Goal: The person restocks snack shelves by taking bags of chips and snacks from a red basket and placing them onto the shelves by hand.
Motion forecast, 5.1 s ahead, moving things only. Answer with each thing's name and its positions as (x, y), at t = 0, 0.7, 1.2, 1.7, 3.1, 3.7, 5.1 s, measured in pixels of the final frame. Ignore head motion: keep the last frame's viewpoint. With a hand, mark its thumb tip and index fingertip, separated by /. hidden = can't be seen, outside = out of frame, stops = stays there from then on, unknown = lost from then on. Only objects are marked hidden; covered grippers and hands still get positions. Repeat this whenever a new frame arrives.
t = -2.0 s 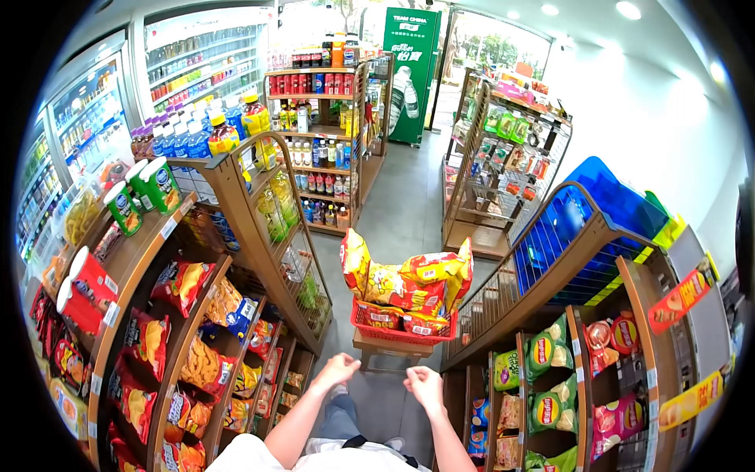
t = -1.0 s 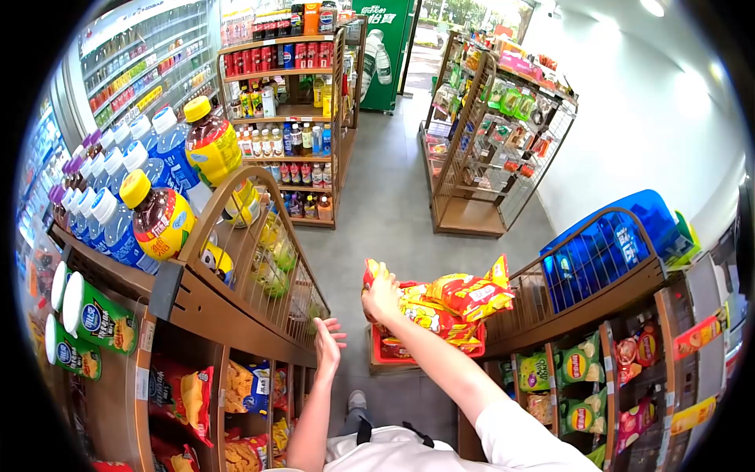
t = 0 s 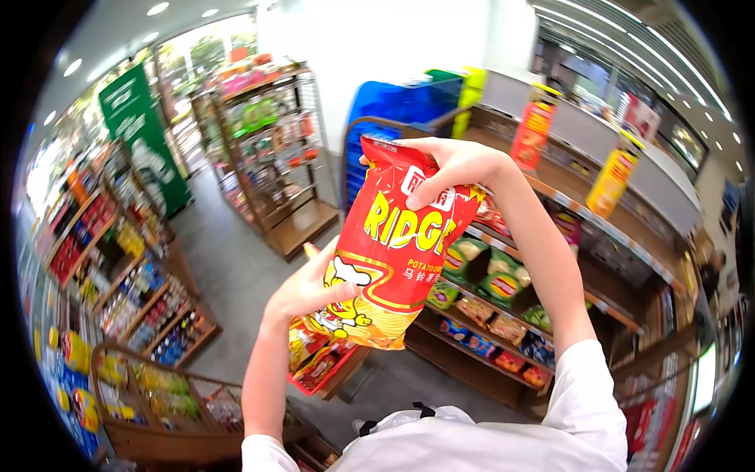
red and yellow Ridge potato chip bag: (383, 245) (558, 263) (577, 286) (559, 324) (425, 358) (427, 339) (434, 322)
left hand: (360, 288)/(360, 235) (558, 280)/(554, 263) (577, 302)/(576, 280) (528, 358)/(538, 325) (419, 353)/(419, 342) (415, 339)/(418, 333) (435, 314)/(435, 309)
right hand: (412, 206)/(383, 165) (601, 311)/(585, 276) (587, 330)/(590, 308) (542, 366)/(556, 345) (431, 358)/(432, 345) (425, 344)/(425, 336) (441, 315)/(439, 313)

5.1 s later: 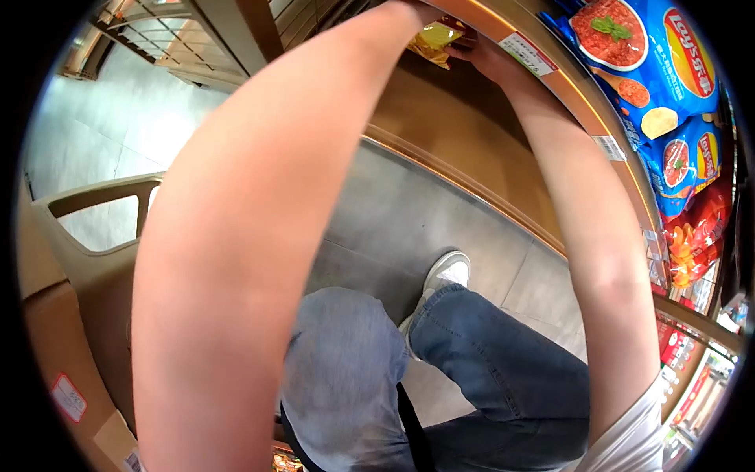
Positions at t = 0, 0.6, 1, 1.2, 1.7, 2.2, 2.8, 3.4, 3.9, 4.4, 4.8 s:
red and yellow Ridge potato chip bag: (439, 39) (409, 34) hidden hidden hidden hidden hidden hidden hidden hidden hidden
left hand: (455, 0)/outside (369, 39)/(360, 33) (369, 92)/(350, 83) (348, 97)/(351, 106) unknown
right hand: (468, 15)/(456, 15) (442, 67)/(457, 60) (437, 106)/(449, 80) (410, 86)/(403, 86) unknown

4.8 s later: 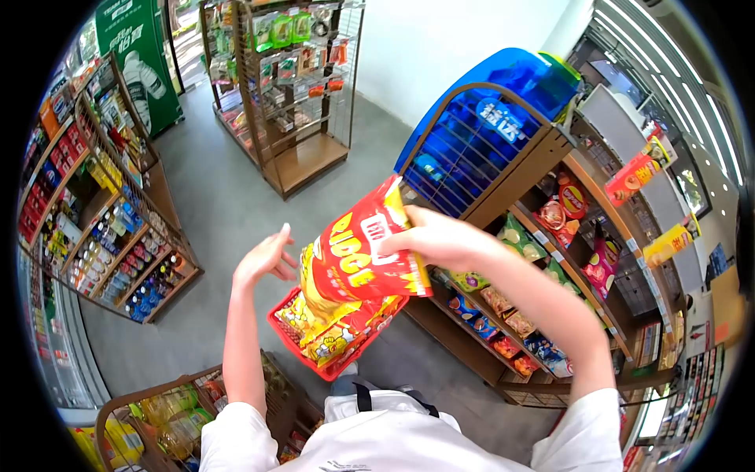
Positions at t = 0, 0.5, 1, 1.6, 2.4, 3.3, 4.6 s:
red and yellow Ridge potato chip bag: (360, 254) (575, 283) (615, 300) (612, 339) (606, 350) (465, 352) (428, 334)
left hand: (290, 229)/(297, 250) (502, 321)/(523, 268) (588, 332)/(592, 301) (598, 361)/(599, 340) (587, 371)/(596, 345) (473, 361)/(469, 338) (424, 332)/(428, 321)
right hand: (380, 247)/(378, 231) (626, 266)/(598, 235) (664, 334)/(641, 312) (600, 374)/(607, 354) (591, 383)/(598, 360) (471, 366)/(480, 348) (438, 335)/(440, 321)

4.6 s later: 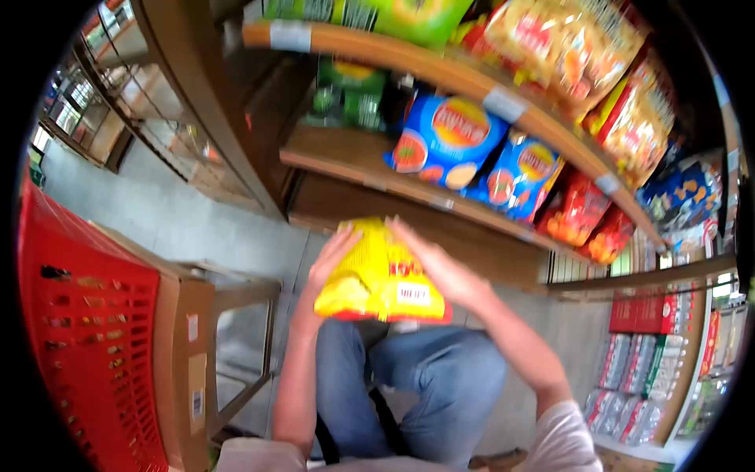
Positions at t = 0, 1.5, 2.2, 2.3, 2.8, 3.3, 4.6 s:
red and yellow Ridge potato chip bag: (377, 277) (332, 197) (333, 181) (335, 182) (343, 185) (334, 186) hidden
left hand: (362, 277)/(357, 237) (315, 194)/(311, 189) (316, 156)/(309, 153) (319, 149)/(311, 142) (334, 166)/(324, 156) (328, 216)/(324, 210) (330, 251)/(335, 246)
right hand: (407, 267)/(392, 223) (338, 220)/(344, 193) (343, 172)/(347, 164) (345, 166)/(350, 161) (352, 168)/(357, 160) (363, 273)/(382, 241) (381, 228)/(386, 227)

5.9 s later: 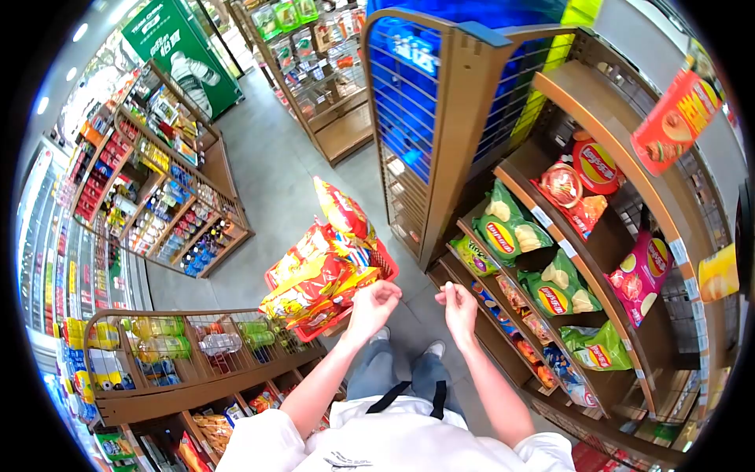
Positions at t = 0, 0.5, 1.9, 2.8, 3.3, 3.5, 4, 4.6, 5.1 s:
red and yellow Ridge potato chip bag: (344, 215) (344, 215) (335, 168) (443, 243) (509, 273) (536, 312) (566, 384) (570, 424) (534, 419)
left hand: (395, 295)/(398, 292) (311, 240)/(313, 236) (314, 223)/(273, 193) (373, 228)/(387, 215) (467, 320)/(474, 290) (517, 368)/(525, 336) (559, 450)/(570, 426) outside/(572, 464) outside/(531, 453)
right hand: (450, 284)/(442, 289) (358, 231)/(366, 226) (244, 188)/(261, 168) (405, 260)/(425, 244) (504, 319)/(515, 300) (549, 369)/(559, 348) (576, 459)/(586, 441) outside outside

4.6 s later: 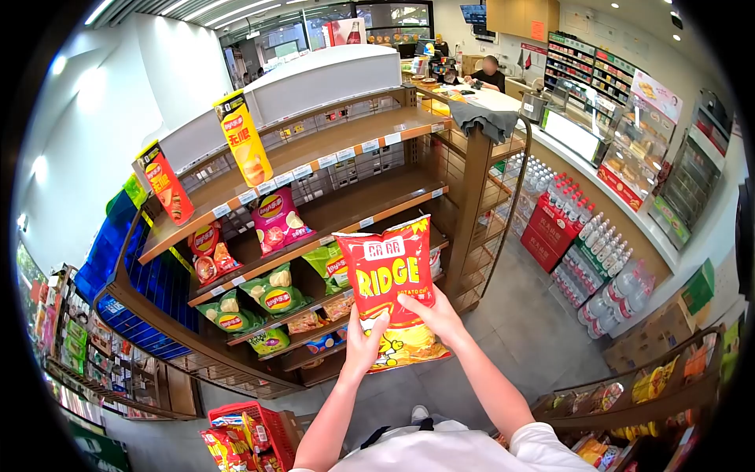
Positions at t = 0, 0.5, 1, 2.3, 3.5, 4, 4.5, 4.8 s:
red and yellow Ridge potato chip bag: (393, 293) (347, 344) (337, 358) (320, 362) (334, 389) (325, 386) (314, 375) (309, 375)
left hand: (386, 315)/(374, 299) (342, 370)/(329, 343) (350, 399)/(334, 363) (338, 400)/(319, 371) (342, 391)/(332, 384) (327, 384)/(316, 380) (315, 380)/(309, 376) (294, 379)/(293, 373)
right hand: (402, 297)/(405, 282) (352, 339)/(361, 314) (339, 360)/(350, 334) (320, 368)/(328, 339) (339, 392)/(331, 379) (330, 390)/(322, 381) (317, 378)/(314, 372) (311, 374)/(311, 371)

